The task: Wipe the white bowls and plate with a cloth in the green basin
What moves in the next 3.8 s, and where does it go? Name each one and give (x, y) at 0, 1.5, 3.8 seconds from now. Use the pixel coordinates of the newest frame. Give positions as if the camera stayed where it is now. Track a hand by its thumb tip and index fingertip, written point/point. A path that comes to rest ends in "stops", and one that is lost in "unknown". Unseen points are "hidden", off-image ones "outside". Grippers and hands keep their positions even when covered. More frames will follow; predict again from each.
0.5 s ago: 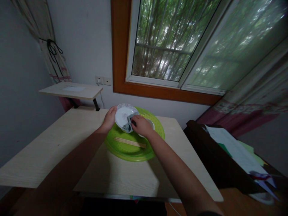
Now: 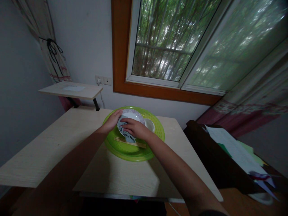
white patterned plate: (130, 123) (128, 118) (131, 125)
left hand: (122, 111)/(125, 111) (117, 108)/(119, 109) (123, 111)/(125, 112)
right hand: (125, 130)/(120, 129) (131, 129)/(123, 126) (124, 129)/(118, 125)

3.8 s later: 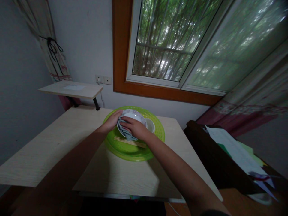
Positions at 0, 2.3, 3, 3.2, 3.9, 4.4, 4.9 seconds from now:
grey wiping cloth: (126, 130) (122, 123) (121, 124) (123, 121) (134, 115) (126, 124) (124, 119)
right hand: (124, 128)/(119, 124) (126, 126)/(124, 126) (126, 128)/(119, 124) (127, 124)/(123, 118) (138, 119)/(137, 116) (130, 130)/(126, 127) (129, 121)/(125, 119)

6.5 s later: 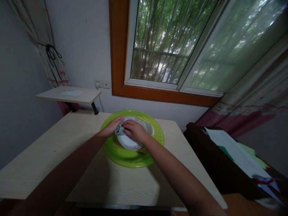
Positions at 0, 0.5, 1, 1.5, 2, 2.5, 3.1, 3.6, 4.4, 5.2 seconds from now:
white patterned plate: (129, 130) (131, 134) (131, 132) (130, 128) (128, 125) (130, 129) (129, 128) (131, 131) (130, 124) (131, 122)
grey wiping cloth: (120, 128) (125, 123) (122, 125) (130, 120) (126, 131) (122, 128) (130, 131) (121, 130) (131, 132) (142, 120)
right hand: (124, 131)/(121, 130) (128, 125)/(129, 123) (125, 132)/(120, 130) (133, 123)/(132, 122) (128, 135)/(127, 137) (124, 130)/(121, 123) (133, 132)/(133, 130) (123, 130)/(119, 127) (137, 133)/(136, 133) (141, 122)/(141, 121)

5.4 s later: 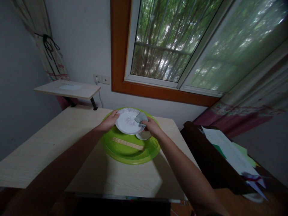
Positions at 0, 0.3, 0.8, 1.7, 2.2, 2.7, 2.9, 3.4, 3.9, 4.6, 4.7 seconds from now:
white patterned plate: (130, 121) (134, 121) (134, 113) (126, 125) (128, 127) (130, 129) stops
grey wiping cloth: (141, 119) (144, 114) (142, 107) (126, 130) (139, 120) (130, 118) (124, 118) (137, 116) (135, 115) (126, 116) (129, 115)
left hand: (121, 114)/(122, 112) (121, 117)/(121, 112) (123, 113)/(124, 114) (120, 117)/(126, 116) unknown
right hand: (141, 122)/(140, 121) (147, 118)/(145, 115) (146, 113)/(144, 104) (133, 133)/(124, 126) (142, 126)/(142, 115) (132, 120)/(130, 115) (126, 123)/(123, 117) (138, 114)/(137, 118) (137, 117)/(132, 113) (130, 123)/(122, 118) (134, 120)/(127, 115)

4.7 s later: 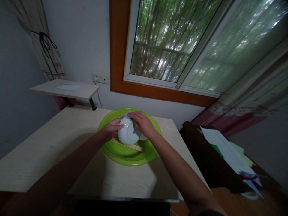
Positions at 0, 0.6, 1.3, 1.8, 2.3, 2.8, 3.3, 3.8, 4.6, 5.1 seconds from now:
white patterned plate: (129, 130) (127, 124) (128, 126) (127, 125) (127, 124) (127, 123) (130, 126) (129, 124) (127, 122) (126, 121)
grey wiping cloth: (129, 115) (139, 123) (130, 119) (132, 128) (121, 130) (141, 129) (146, 123) (145, 127) (144, 126) (134, 132)
left hand: (125, 125)/(126, 122) (118, 118)/(120, 117) stops
right hand: (133, 121)/(127, 116) (144, 126)/(137, 123) (133, 123)/(127, 117) (136, 131)/(130, 126) (124, 139)/(116, 137) (145, 133)/(139, 133) (148, 123)/(144, 120) (146, 126)/(145, 122) (146, 126)/(144, 124) (137, 136)/(133, 132)

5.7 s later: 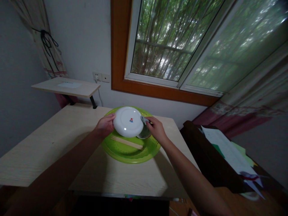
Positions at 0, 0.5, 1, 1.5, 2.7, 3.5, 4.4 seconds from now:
white patterned plate: (128, 122) (130, 129) (128, 133) (128, 137) (127, 140) stops
grey wiping cloth: (144, 121) (138, 116) (132, 121) (135, 122) (125, 130) stops
left hand: (116, 116)/(120, 113) (124, 122)/(127, 121) (127, 127)/(130, 125) (126, 124)/(126, 121) (117, 114)/(125, 118) stops
right hand: (146, 122)/(143, 119) (140, 118)/(136, 114) (134, 123)/(130, 119) (136, 123)/(134, 122) (126, 138)/(118, 134) (126, 136)/(119, 131) (126, 135)/(119, 131)

